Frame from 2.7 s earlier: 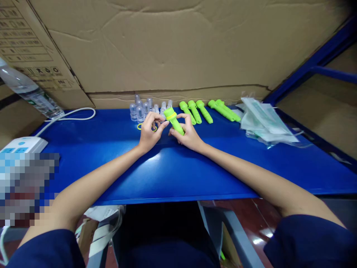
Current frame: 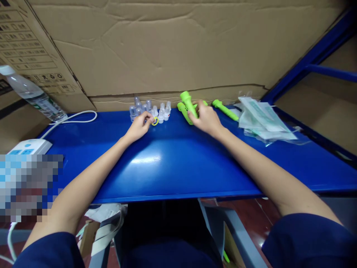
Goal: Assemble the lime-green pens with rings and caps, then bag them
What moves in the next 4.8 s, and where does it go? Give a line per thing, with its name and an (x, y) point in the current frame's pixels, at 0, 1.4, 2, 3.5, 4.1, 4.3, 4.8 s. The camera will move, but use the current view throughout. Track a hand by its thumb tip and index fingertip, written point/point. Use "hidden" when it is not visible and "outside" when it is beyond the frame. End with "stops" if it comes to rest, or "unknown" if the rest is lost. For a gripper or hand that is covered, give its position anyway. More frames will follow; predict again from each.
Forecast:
lime-green pen: (190, 106) (166, 129) (169, 127) (179, 134) stops
small yellow ring: (155, 121) (154, 122) (158, 118) (166, 123) stops
left hand: (154, 118)/(153, 120) (157, 117)/(157, 119) (159, 116)/(162, 117) (166, 125)/(165, 126) (166, 127)/(169, 119) stops
right hand: (188, 112)/(191, 105) (170, 137)/(165, 127) (171, 134)/(167, 124) (168, 137)/(165, 121) (167, 135)/(167, 117) (168, 134)/(168, 117) (167, 134)/(171, 122)

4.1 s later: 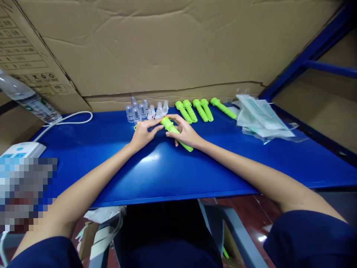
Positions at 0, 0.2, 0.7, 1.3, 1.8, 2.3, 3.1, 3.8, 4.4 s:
lime-green pen: (176, 134) (177, 134) (177, 135) (177, 135) (173, 136) stops
left hand: (163, 127)/(166, 119) (164, 126)/(167, 119) (164, 126)/(166, 121) (166, 129)/(167, 119) (163, 127)/(164, 119) (165, 128)/(163, 120) (166, 129)/(161, 123) (165, 127)/(163, 120) (166, 126)/(163, 127)
right hand: (165, 135)/(164, 117) (166, 134)/(165, 117) (165, 135)/(169, 122) (166, 130)/(169, 117) (165, 130)/(167, 120) (166, 130)/(169, 119) (166, 129)/(171, 122) (166, 127)/(171, 120) (167, 127)/(171, 123)

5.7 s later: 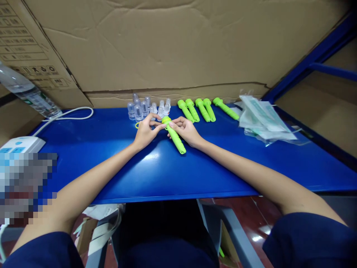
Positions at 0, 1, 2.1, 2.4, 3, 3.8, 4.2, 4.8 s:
left hand: (167, 125)/(160, 121) (167, 125)/(162, 122) (166, 127)/(164, 123) (167, 129)/(166, 128) (167, 127)/(166, 122) stops
right hand: (169, 124)/(172, 124) (168, 125)/(172, 120) (169, 126)/(171, 121) (169, 126)/(171, 121) (170, 125)/(172, 122) (166, 131)/(171, 119) stops

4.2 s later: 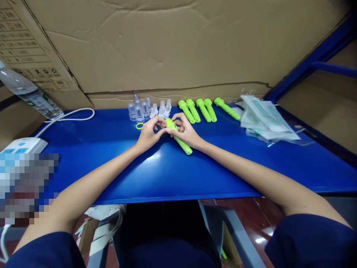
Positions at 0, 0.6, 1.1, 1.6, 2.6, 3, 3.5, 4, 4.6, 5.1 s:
lime-green pen: (178, 137) (178, 137) (176, 139) (177, 138) (175, 137) (170, 134) (171, 136) (171, 137) (172, 137) (174, 136)
left hand: (169, 129)/(166, 126) (168, 128)/(166, 124) (167, 126)/(167, 124) (168, 126)/(165, 125) (167, 124)/(166, 122) (166, 122)/(163, 118) (165, 125)/(163, 119) (163, 124)/(162, 120) (160, 124)/(160, 125) (163, 125)/(162, 125)
right hand: (166, 132)/(173, 121) (166, 131)/(175, 122) (164, 135)/(171, 123) (165, 135)/(173, 121) (164, 132)/(170, 121) (164, 123)/(172, 121) (166, 125)/(171, 123) (165, 126)/(171, 122) (164, 128)/(172, 122) (163, 135)/(172, 122)

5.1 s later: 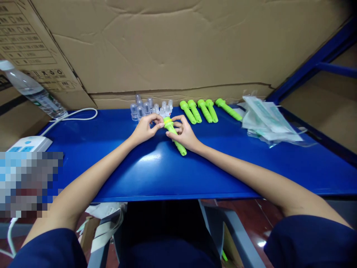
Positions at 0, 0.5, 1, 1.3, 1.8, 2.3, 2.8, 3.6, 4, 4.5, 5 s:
lime-green pen: (175, 136) (175, 134) (172, 128) (173, 129) (174, 129) (172, 129) (172, 126) (173, 129) (173, 129) (170, 132) (170, 132)
left hand: (164, 125)/(163, 125) (164, 122)/(164, 123) (165, 120)/(162, 118) (167, 121)/(163, 118) (167, 122)/(164, 120) (167, 122)/(167, 115) (166, 120)/(164, 115) (165, 122)/(165, 119) stops
right hand: (164, 134)/(172, 122) (166, 129)/(172, 120) (166, 129)/(168, 114) (165, 131)/(169, 117) (167, 131)/(168, 120) (168, 131)/(167, 118) (169, 127)/(167, 114) (167, 130)/(168, 115) (167, 129)/(168, 114) (163, 134)/(170, 116) (163, 135)/(171, 117)

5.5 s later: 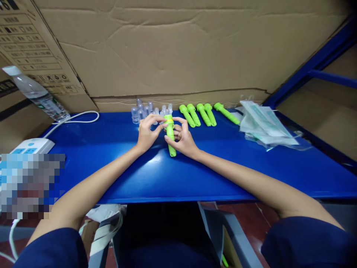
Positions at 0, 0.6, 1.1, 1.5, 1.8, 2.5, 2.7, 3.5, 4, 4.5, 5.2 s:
lime-green pen: (171, 136) (170, 133) (170, 135) (170, 137) (172, 138) (206, 106) (208, 107) (211, 115) stops
lime-green pen: (227, 113) (227, 113) (227, 113) (227, 113) (227, 113) (227, 113) (227, 113) (227, 113) (226, 113) (229, 109) (185, 117)
small yellow ring: (169, 121) (168, 119) (168, 122) (169, 123) (169, 124) (207, 94) (210, 96) (209, 108) stops
small yellow ring: (141, 129) (141, 129) (141, 129) (141, 129) (141, 129) (141, 129) (141, 129) (141, 129) (141, 129) (142, 128) (157, 122)
left hand: (166, 123)/(166, 122) (164, 122)/(164, 120) (164, 123)/(165, 122) (164, 125)/(166, 123) (166, 126)/(167, 123) (164, 123)/(167, 121) (165, 123)/(168, 122) (149, 116)/(151, 116) (144, 120)/(143, 123) (145, 130)/(141, 131) (159, 119)/(155, 123)
right hand: (163, 139)/(171, 120) (165, 135)/(167, 121) (162, 140)/(167, 123) (163, 136)/(169, 120) (164, 137)/(170, 124) (198, 105)/(201, 97) (203, 112)/(203, 99) (223, 108)/(223, 105) (222, 116)/(226, 109) (222, 107)/(225, 100) (183, 119)/(180, 106)

